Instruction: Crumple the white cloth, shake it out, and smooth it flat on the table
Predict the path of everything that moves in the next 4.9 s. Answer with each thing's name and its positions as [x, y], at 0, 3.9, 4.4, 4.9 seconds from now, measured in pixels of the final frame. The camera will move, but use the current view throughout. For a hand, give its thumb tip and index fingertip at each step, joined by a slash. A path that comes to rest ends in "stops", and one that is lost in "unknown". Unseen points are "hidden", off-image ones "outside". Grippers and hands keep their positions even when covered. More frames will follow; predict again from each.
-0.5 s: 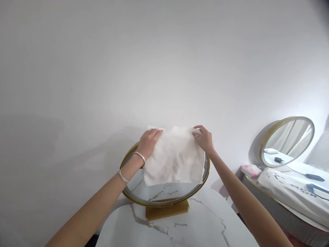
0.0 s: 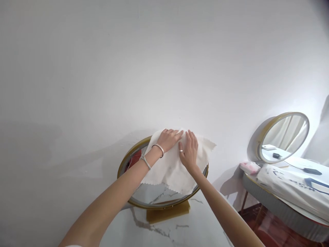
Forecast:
white cloth: [175, 161] [165, 171] [170, 191] [177, 202]
left hand: [178, 137]/[181, 132] [161, 180]/[159, 171] [167, 203]/[171, 193] unknown

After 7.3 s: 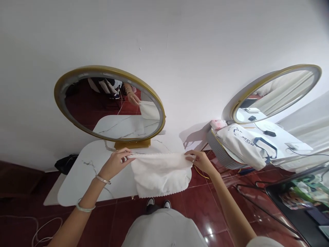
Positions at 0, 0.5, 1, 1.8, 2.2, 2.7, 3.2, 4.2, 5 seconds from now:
white cloth: [161, 173] [158, 180] [160, 169] [164, 177] [165, 172] [164, 165] [165, 157] [168, 151] [167, 155]
left hand: [135, 157]/[133, 158] [131, 167]/[134, 169] [134, 152]/[131, 158] [120, 179]/[117, 183] [143, 146]/[145, 151] [153, 153]/[154, 147] [159, 138]/[156, 139] [165, 151]/[165, 143] [165, 151]/[165, 146]
right hand: [187, 157]/[185, 155] [184, 175]/[187, 176] [190, 151]/[190, 153] [213, 176]/[212, 175] [185, 143]/[185, 142] [170, 151]/[171, 145] [166, 138]/[168, 134] [174, 144]/[175, 138] [172, 149]/[175, 142]

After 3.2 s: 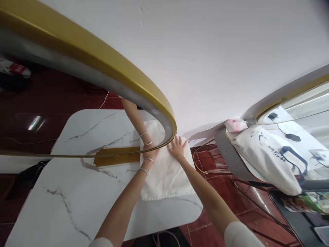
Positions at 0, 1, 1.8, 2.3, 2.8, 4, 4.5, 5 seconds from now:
white cloth: [167, 172] [171, 164] [170, 169] [169, 193] [167, 188] [133, 199] [96, 203] [78, 213]
left hand: [159, 145]/[154, 144] [167, 165]/[166, 154] [167, 165]/[167, 157] [164, 200]/[163, 187] [158, 169]/[155, 158] [131, 207]/[125, 190] [90, 209]/[88, 193] [80, 183]/[79, 171]
right hand: [168, 144]/[170, 138] [179, 153]/[180, 145] [176, 161]/[180, 151] [177, 192]/[181, 179] [171, 188]/[175, 175] [139, 178]/[144, 165] [106, 181]/[109, 167] [86, 190]/[88, 175]

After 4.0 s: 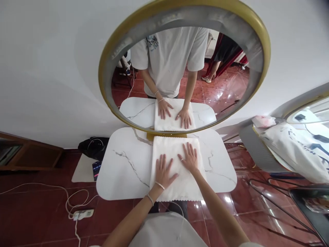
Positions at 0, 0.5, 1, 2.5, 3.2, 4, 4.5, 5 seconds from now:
white cloth: [177, 168] [150, 167] [138, 171] [130, 149] [138, 169] [132, 169] [125, 184] [114, 191]
left hand: [176, 174]/[172, 159] [146, 170]/[144, 158] [135, 151]/[134, 142] [119, 150]/[117, 142] [127, 183]/[125, 171] [121, 181]/[120, 170] [99, 182]/[98, 184] [118, 170]/[121, 170]
right hand: [179, 154]/[183, 144] [154, 153]/[157, 142] [141, 157]/[142, 146] [134, 137]/[137, 129] [142, 181]/[138, 170] [136, 180]/[132, 169] [132, 205]/[129, 189] [134, 196]/[132, 179]

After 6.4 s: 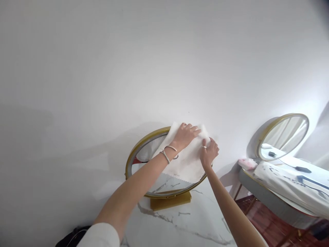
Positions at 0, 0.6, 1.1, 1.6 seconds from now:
white cloth: [186, 152] [165, 155] [153, 184] [165, 150]
left hand: [194, 133]/[199, 130] [155, 138]/[152, 131] [134, 171]/[125, 163] [137, 153]/[138, 144]
right hand: [204, 139]/[207, 135] [163, 141]/[162, 130] unknown

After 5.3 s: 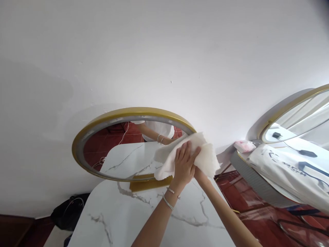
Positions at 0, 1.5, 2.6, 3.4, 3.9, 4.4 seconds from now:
white cloth: [189, 156] [196, 227] outside [206, 223] [202, 219] [192, 193]
left hand: [193, 160]/[198, 147] [176, 217]/[177, 217] outside [176, 193]/[176, 187] [184, 193]/[178, 182] unknown
right hand: [186, 164]/[185, 157] [225, 240]/[215, 232] outside [215, 178]/[214, 178] [194, 193]/[191, 182] [184, 168]/[184, 162]

